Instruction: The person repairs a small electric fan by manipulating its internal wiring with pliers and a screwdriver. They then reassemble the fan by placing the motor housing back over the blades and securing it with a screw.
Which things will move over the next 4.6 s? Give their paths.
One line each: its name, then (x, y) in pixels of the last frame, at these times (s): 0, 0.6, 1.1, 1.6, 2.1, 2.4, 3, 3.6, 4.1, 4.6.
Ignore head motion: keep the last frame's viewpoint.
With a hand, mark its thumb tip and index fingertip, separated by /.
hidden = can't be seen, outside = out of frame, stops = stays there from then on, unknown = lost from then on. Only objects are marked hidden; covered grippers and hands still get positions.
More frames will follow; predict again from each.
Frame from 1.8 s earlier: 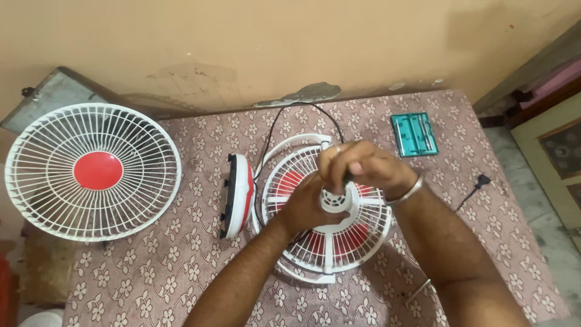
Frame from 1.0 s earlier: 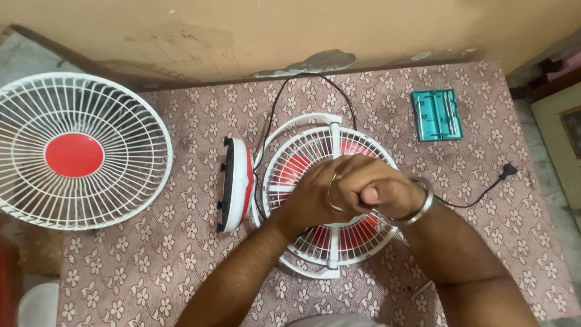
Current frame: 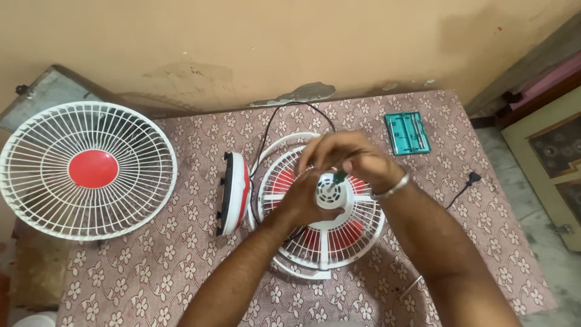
white table fan with red blades: (322, 204) (318, 202) (321, 204) (322, 204) (321, 204) (322, 207) (321, 209) (303, 206) (312, 202) (309, 204)
green-handled screwdriver: (339, 177) (342, 174) (345, 172) (339, 173) (332, 173) (328, 174) (335, 176) (339, 178) (363, 171) (354, 172)
left hand: (343, 210)/(330, 154) (345, 206)/(341, 180) (341, 214)/(335, 161) (346, 212)/(343, 184) (340, 212)/(334, 161) (342, 214)/(336, 165) (336, 182)/(340, 167) (335, 211)/(331, 161) (348, 209)/(342, 153) (345, 210)/(338, 157)
right hand: (343, 163)/(322, 172) (332, 163)/(328, 184) (351, 156)/(343, 170) (327, 174)/(336, 191) (347, 158)/(334, 168) (335, 169)/(319, 170) (345, 181)/(326, 179) (373, 165)/(375, 162) (361, 174)/(384, 178) (368, 179)/(373, 168)

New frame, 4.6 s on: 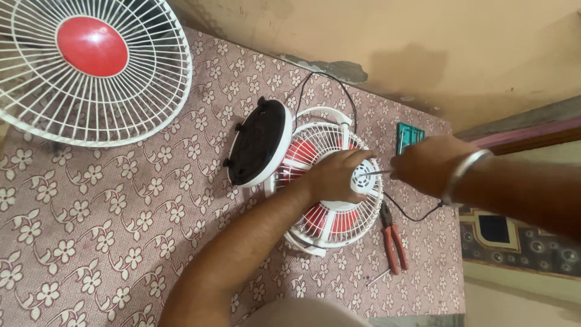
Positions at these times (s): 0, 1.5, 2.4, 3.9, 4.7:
white table fan with red blades: (327, 184) (328, 187) (332, 185) (336, 185) (345, 194)
green-handled screwdriver: (390, 171) (386, 169) (386, 168) hidden (411, 168)
left hand: (361, 201)/(375, 151) (363, 200)/(375, 150) (369, 196)/(382, 145) (390, 163)/(396, 150) (394, 172)/(401, 164)
right hand: (404, 181)/(410, 173) (408, 171)/(377, 157) (393, 165)/(400, 161) (395, 155)/(402, 147) (420, 170)/(402, 158)

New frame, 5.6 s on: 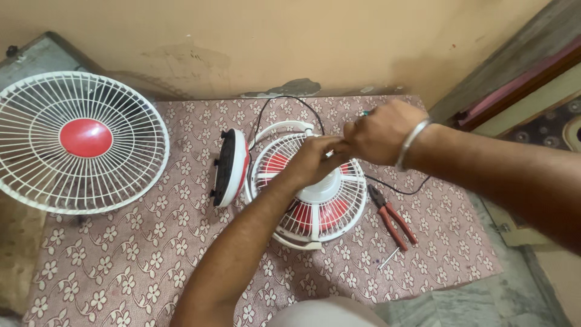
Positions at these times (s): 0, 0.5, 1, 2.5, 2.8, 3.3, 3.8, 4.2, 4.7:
white table fan with red blades: (311, 187) (315, 185) (315, 191) (320, 189) (319, 190) (320, 189) (323, 185) (329, 185) (362, 156)
green-handled screwdriver: (330, 153) (345, 145) hidden (397, 196) (396, 202) (395, 209) (396, 212) (405, 208) (445, 165)
left hand: (352, 158)/(356, 148) (360, 160)/(360, 142) (349, 148)/(355, 145) (336, 192)/(334, 152) (335, 191)/(334, 152) (337, 194)/(335, 152) (334, 188)/(331, 147) (333, 183)/(329, 142) (318, 130)/(322, 95)
right hand: (345, 154)/(369, 140) (353, 149)/(352, 136) (327, 155)/(327, 132) (377, 192)/(379, 185) (377, 198)/(378, 193) (377, 203)/(378, 199) (378, 207)/(380, 200) (393, 201)/(392, 197) (420, 152)/(413, 143)

